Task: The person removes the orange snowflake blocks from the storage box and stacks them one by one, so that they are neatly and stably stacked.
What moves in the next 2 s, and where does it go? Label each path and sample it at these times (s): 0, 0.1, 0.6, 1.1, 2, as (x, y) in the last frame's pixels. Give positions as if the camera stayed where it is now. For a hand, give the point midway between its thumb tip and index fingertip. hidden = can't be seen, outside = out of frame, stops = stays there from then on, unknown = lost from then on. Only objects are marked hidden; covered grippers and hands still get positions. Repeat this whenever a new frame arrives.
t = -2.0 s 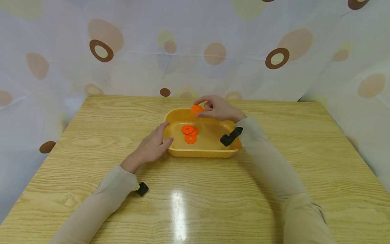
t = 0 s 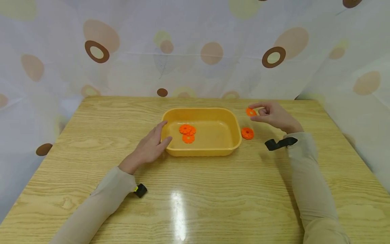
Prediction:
orange snowflake block: (250, 113) (252, 115) (250, 123) (246, 129) (247, 132)
right hand: (252, 114) (253, 117) (251, 125) (249, 129) (250, 131)

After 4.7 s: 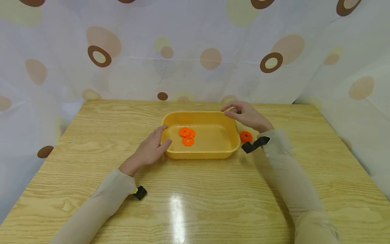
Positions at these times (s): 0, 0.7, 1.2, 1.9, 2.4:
right hand: (226, 113) (216, 113) (209, 109) (199, 115) (192, 121)

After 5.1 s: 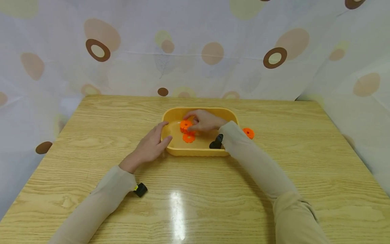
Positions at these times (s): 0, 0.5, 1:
orange snowflake block: (186, 125) (188, 120) (190, 111)
right hand: (190, 126) (191, 121) (192, 114)

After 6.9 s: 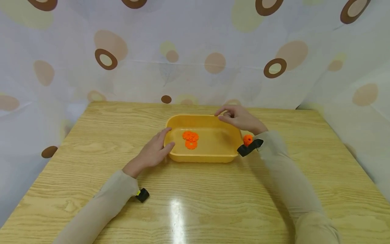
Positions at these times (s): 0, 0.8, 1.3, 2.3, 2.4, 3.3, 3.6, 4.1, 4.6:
right hand: (220, 117) (204, 119) (196, 125) (194, 134) (194, 134) (194, 135) (194, 134) (194, 134) (194, 128)

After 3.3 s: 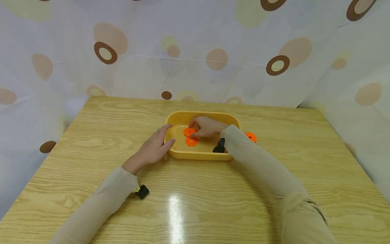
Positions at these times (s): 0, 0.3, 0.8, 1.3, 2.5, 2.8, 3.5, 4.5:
orange snowflake block: (190, 132) (190, 131) (191, 131) (190, 125) (202, 115) (209, 116) (233, 115) (252, 124)
right hand: (195, 132) (194, 131) (195, 132) (195, 126) (205, 116) (213, 117) (236, 116) (254, 125)

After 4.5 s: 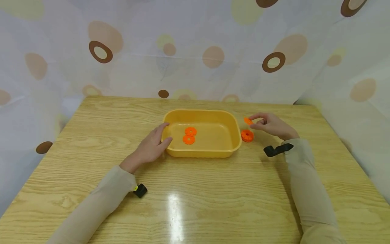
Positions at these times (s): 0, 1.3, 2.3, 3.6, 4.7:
orange snowflake block: (249, 121) (246, 133) (246, 133) (246, 133) hidden
right hand: (251, 123) (251, 131) (252, 121) (226, 110) (206, 111)

